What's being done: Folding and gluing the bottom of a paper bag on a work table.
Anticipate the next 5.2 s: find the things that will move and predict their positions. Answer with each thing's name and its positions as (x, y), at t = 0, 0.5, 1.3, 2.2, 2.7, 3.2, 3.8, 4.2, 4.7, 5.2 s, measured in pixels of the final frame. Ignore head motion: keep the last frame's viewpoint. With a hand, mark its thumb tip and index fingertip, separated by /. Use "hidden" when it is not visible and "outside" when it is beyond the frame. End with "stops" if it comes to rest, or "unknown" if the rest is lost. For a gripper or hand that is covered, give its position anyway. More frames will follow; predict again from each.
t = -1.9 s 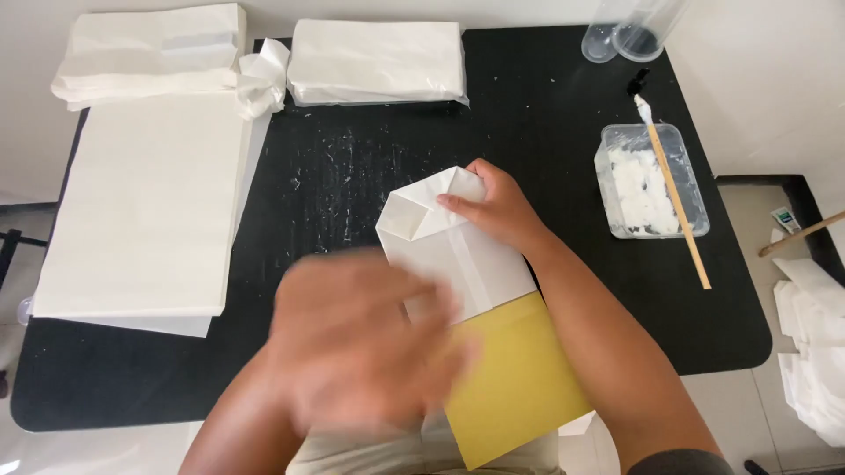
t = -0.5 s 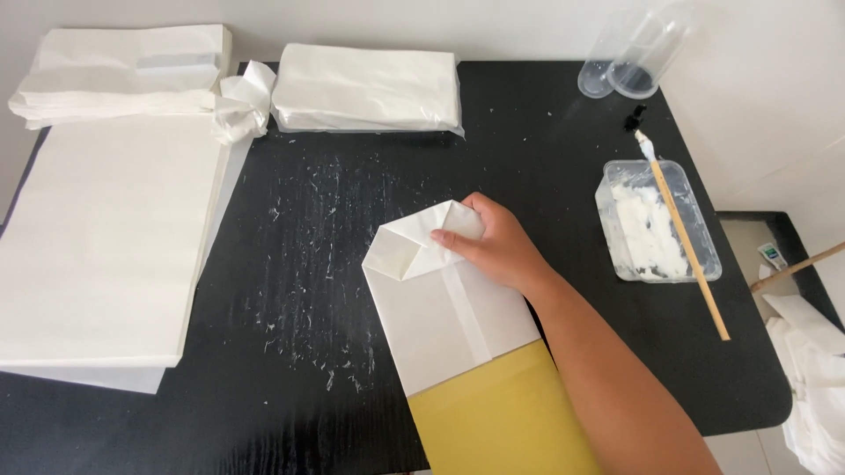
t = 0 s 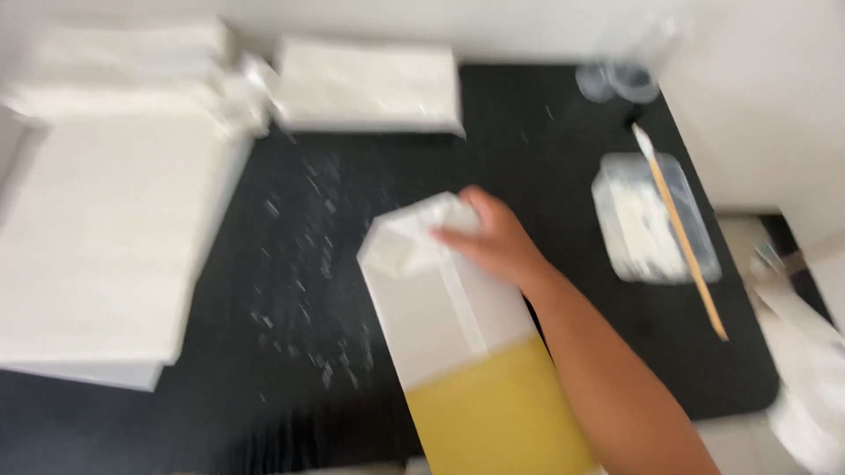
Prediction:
white paper bag with yellow card insert: (469, 354) (469, 362) (453, 345) (439, 316) (437, 312) stops
long wooden glue brush: (679, 231) (679, 231) (679, 231) (679, 231) (679, 231) (679, 231) (674, 211) (788, 200) (750, 185) (747, 184)
right hand: (434, 227)/(452, 217) (432, 236)/(451, 226) (444, 226)/(472, 211) (429, 232)/(429, 198) (428, 230)/(425, 200) (497, 208)/(497, 193) (658, 214)/(643, 211) (764, 184)/(737, 156) (770, 176)/(735, 168) (728, 181)/(720, 180)

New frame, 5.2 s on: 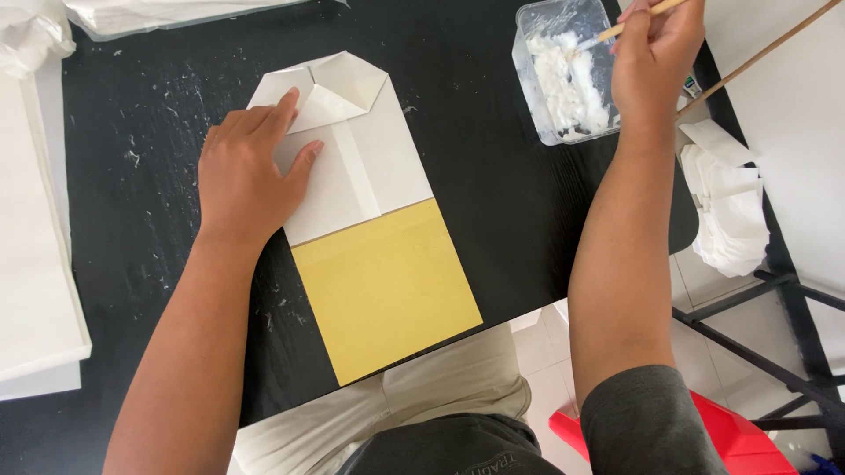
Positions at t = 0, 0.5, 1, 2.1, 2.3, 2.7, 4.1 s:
white paper bag with yellow card insert: (363, 219) (364, 221) (363, 220) (372, 245) stops
long wooden glue brush: (667, 5) (683, 3) (700, 2) (609, 22) (547, 38) (496, 50) (472, 52)
left hand: (311, 146)/(293, 94) (311, 146)/(295, 96) (312, 145)/(293, 97) (367, 169)/(366, 116) (382, 188)/(386, 159) (425, 226)/(401, 170) (438, 229)/(412, 176)
right hand: (649, 6)/(640, 6) (653, 14)/(649, 11) outside (552, 24)/(568, 12) (471, 48)/(490, 39) (419, 78)/(442, 63) (396, 93)/(409, 72)

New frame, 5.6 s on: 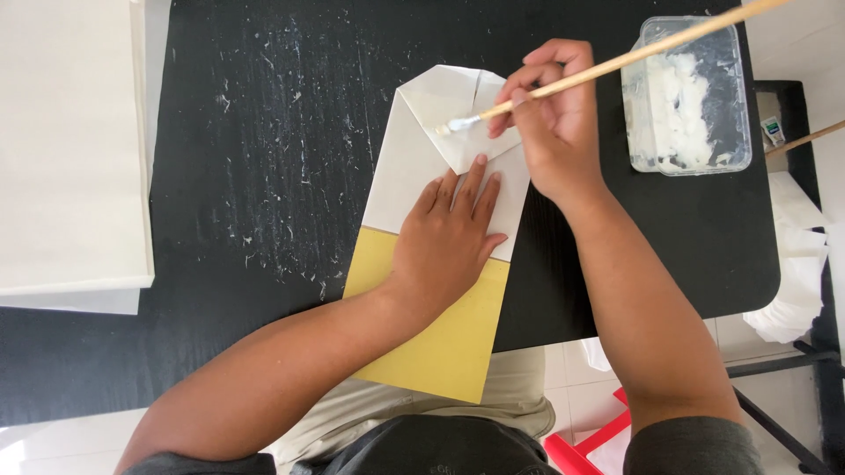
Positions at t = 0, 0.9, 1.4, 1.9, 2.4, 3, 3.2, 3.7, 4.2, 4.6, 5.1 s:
long wooden glue brush: (618, 62) (606, 61) (612, 61) (593, 68) (600, 64) (647, 60) (798, 51) (790, 50) (794, 49) (806, 52) (801, 52)
left hand: (504, 236)/(496, 175) (503, 236)/(495, 176) (444, 168)/(445, 131) (447, 173)/(461, 153) stops
right hand: (511, 92)/(528, 72) (529, 84)/(546, 65) (555, 83)/(570, 57) (524, 98)/(536, 78) (532, 99)/(543, 78) (576, 88)/(583, 64) (746, 46)/(768, 32) (770, 42)/(783, 24) (770, 43)/(791, 13) (794, 42)/(817, 14) (793, 39)/(813, 11)

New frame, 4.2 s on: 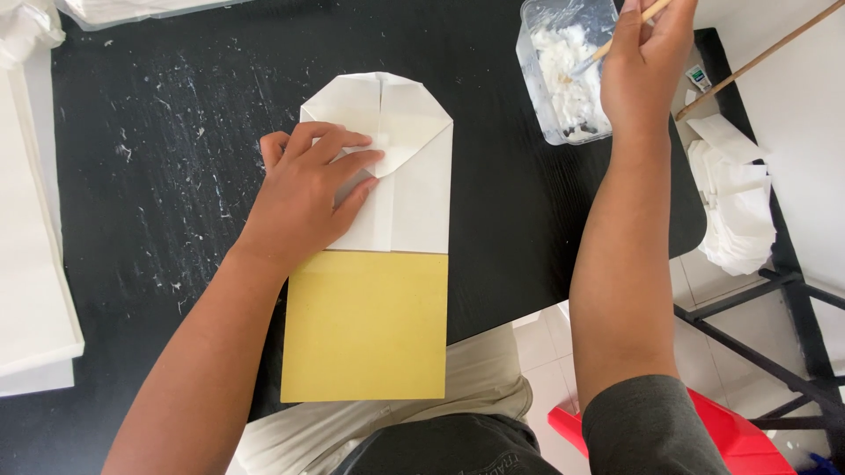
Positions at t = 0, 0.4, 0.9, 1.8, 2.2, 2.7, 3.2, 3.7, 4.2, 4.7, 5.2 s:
long wooden glue brush: (660, 5) (671, 6) (668, 7) (473, 57) (489, 56) (495, 54) (535, 48) (672, 7) outside (652, 5) outside
right hand: (639, 3)/outside outside outside (420, 86)/(430, 69) (434, 75)/(447, 58) (439, 73)/(454, 55) (498, 42)/(517, 23) outside (599, 20)/outside outside (634, 24)/outside

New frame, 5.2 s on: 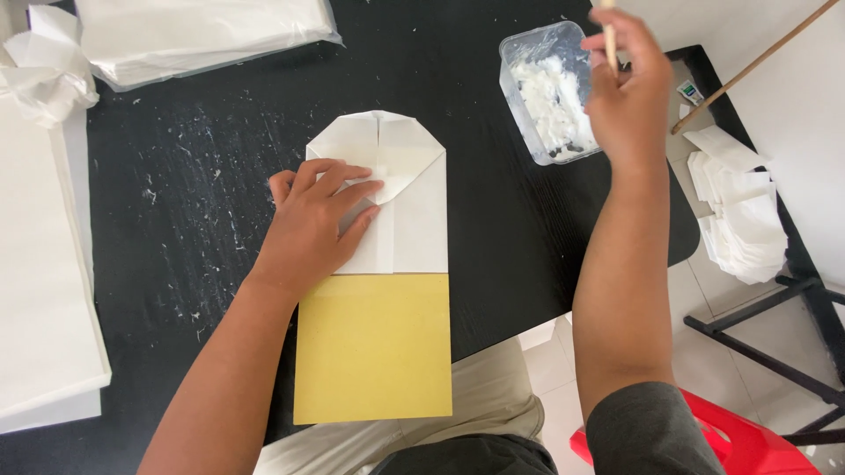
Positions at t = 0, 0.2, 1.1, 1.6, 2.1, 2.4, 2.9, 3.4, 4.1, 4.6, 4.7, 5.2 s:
white paper bag with yellow card insert: (374, 268) (373, 268) (376, 269) (364, 251) (357, 248) (348, 254) (352, 251) (351, 253) (356, 253) (357, 252) (361, 249) (364, 250)
long wooden glue brush: (609, 33) (585, 83) stops
left hand: (371, 209)/(379, 190) (372, 209)/(379, 190) (371, 209)/(378, 190) (335, 191)/(333, 159) (314, 176)/(299, 156) (309, 168)/(293, 148) (317, 173)/(309, 145) (285, 187)/(283, 186) (290, 187)/(283, 187) (309, 189)/(289, 159) (322, 192)/(299, 153) (305, 192)/(292, 184)
right hand: (600, 54)/(587, 21) (574, 79)/(562, 55) (443, 146)/(467, 69) (375, 193)/(354, 147) (332, 171)/(327, 143) (333, 159)/(328, 130) (341, 174)/(331, 152) (346, 170)/(330, 152) (322, 199)/(306, 146) (339, 180)/(315, 138) (342, 174)/(314, 139) (345, 164)/(332, 146)

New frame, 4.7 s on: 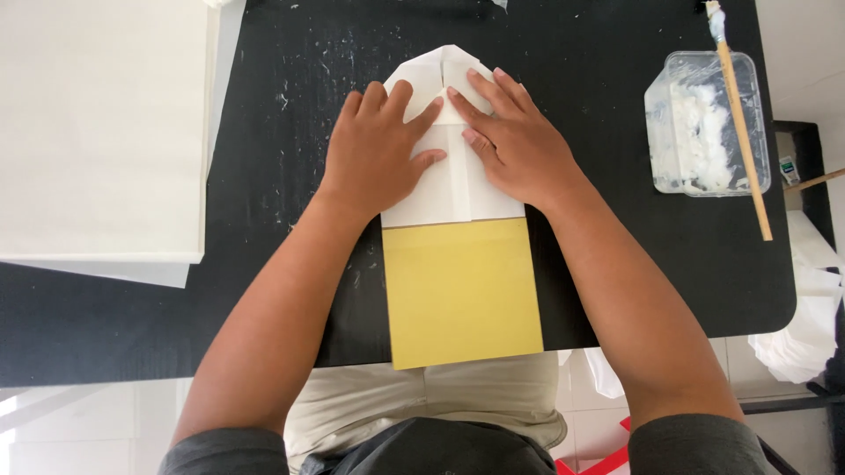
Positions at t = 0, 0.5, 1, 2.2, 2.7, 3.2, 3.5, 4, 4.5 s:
left hand: (437, 148)/(429, 102) (421, 142)/(408, 131) (452, 161)/(440, 102) (504, 179)/(512, 156) (524, 148)/(526, 98) (493, 137)/(472, 69) (460, 157)/(456, 104) (462, 166)/(446, 102) (429, 122)/(402, 119)
right hand: (465, 135)/(448, 93) (476, 126)/(464, 105) (477, 131)/(469, 116) (492, 137)/(472, 111) (492, 131)/(473, 110) (494, 132)/(472, 116) (492, 133)/(477, 116) (471, 135)/(450, 104) (544, 84)/(536, 66)

